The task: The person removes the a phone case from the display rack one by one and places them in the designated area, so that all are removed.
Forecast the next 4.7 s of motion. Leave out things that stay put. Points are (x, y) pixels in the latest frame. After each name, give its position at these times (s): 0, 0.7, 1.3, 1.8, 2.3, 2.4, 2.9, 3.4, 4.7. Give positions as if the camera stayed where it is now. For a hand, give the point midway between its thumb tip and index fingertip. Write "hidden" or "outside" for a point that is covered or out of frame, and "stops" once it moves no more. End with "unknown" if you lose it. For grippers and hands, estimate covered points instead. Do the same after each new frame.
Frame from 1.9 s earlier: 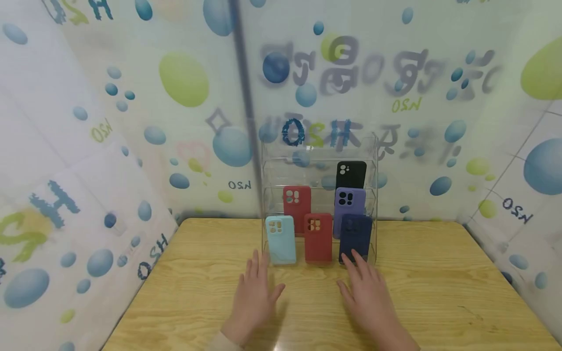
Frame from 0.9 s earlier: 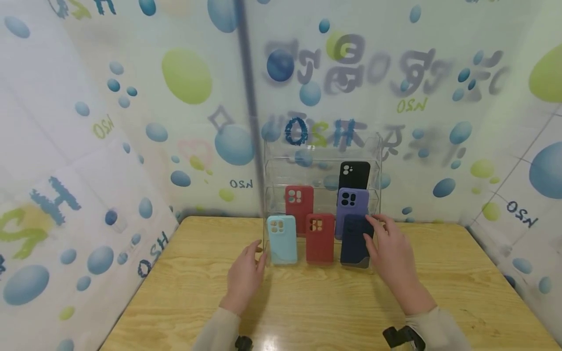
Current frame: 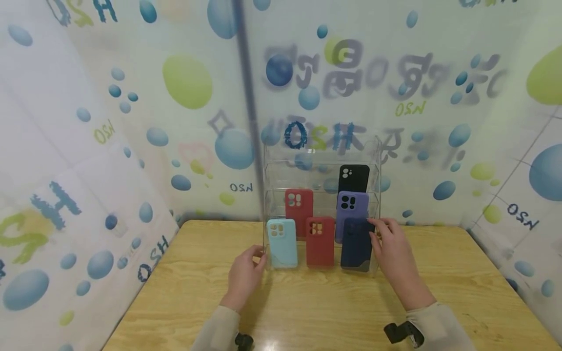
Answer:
navy blue phone case: (357, 242) (355, 245) (353, 244) (351, 239) (326, 258) (316, 267) (295, 298) (289, 304) (286, 319)
right hand: (366, 227) (364, 230) (358, 234) (358, 231) (334, 243) (326, 249) (304, 270) (298, 271) (292, 286)

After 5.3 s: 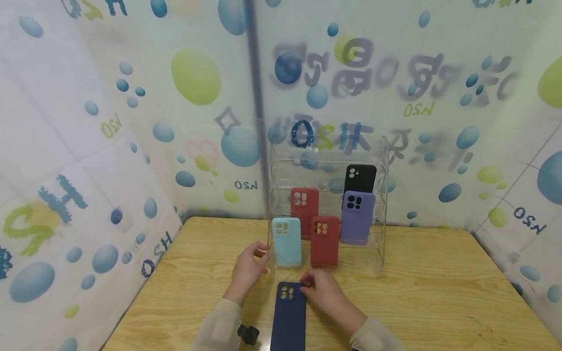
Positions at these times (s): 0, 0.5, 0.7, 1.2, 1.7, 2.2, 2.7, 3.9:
right hand: (296, 287) (299, 278) (305, 268) (320, 245) (331, 224) stops

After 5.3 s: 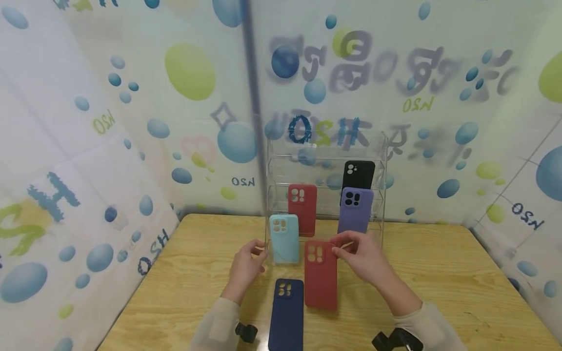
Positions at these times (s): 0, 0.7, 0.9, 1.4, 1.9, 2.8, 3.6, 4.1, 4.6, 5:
red phone case: (321, 275) (321, 303) (320, 308) (322, 315) stops
right hand: (328, 248) (327, 270) (326, 275) (325, 282) (324, 284) (324, 284) (308, 256) (297, 233) (292, 221) (289, 221)

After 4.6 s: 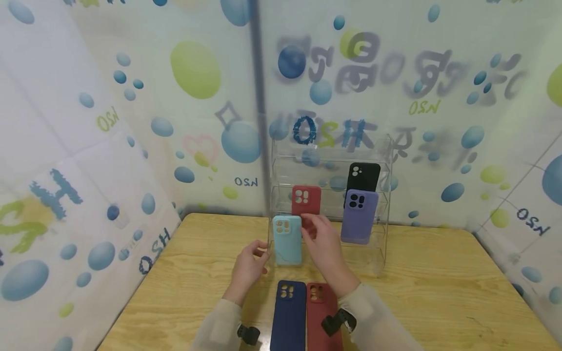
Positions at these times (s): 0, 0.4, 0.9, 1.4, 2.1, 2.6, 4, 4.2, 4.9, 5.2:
light blue phone case: (287, 240) (288, 241) (287, 242) (290, 242) (305, 236) (321, 242) (361, 299) (362, 305) (360, 317) (359, 320)
right hand: (296, 222) (293, 223) (294, 225) (297, 226) (316, 221) (333, 224) (368, 267) (367, 272) (361, 283) (359, 285)

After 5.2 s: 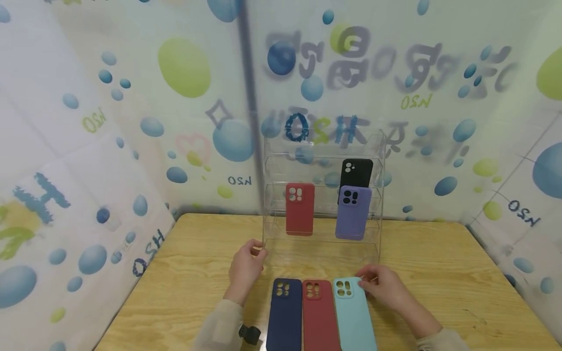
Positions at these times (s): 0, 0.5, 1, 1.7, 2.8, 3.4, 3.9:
right hand: (354, 281) (354, 285) (354, 286) (347, 268) (361, 194) (363, 195) (364, 197)

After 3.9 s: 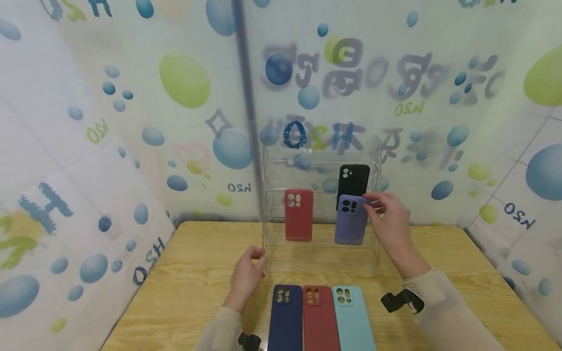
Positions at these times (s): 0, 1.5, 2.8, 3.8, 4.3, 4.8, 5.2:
lavender purple phone case: (351, 220) (363, 252) (389, 310) (388, 323) stops
right hand: (361, 201) (374, 228) (390, 274) (384, 286) (384, 288) (372, 286) (347, 275)

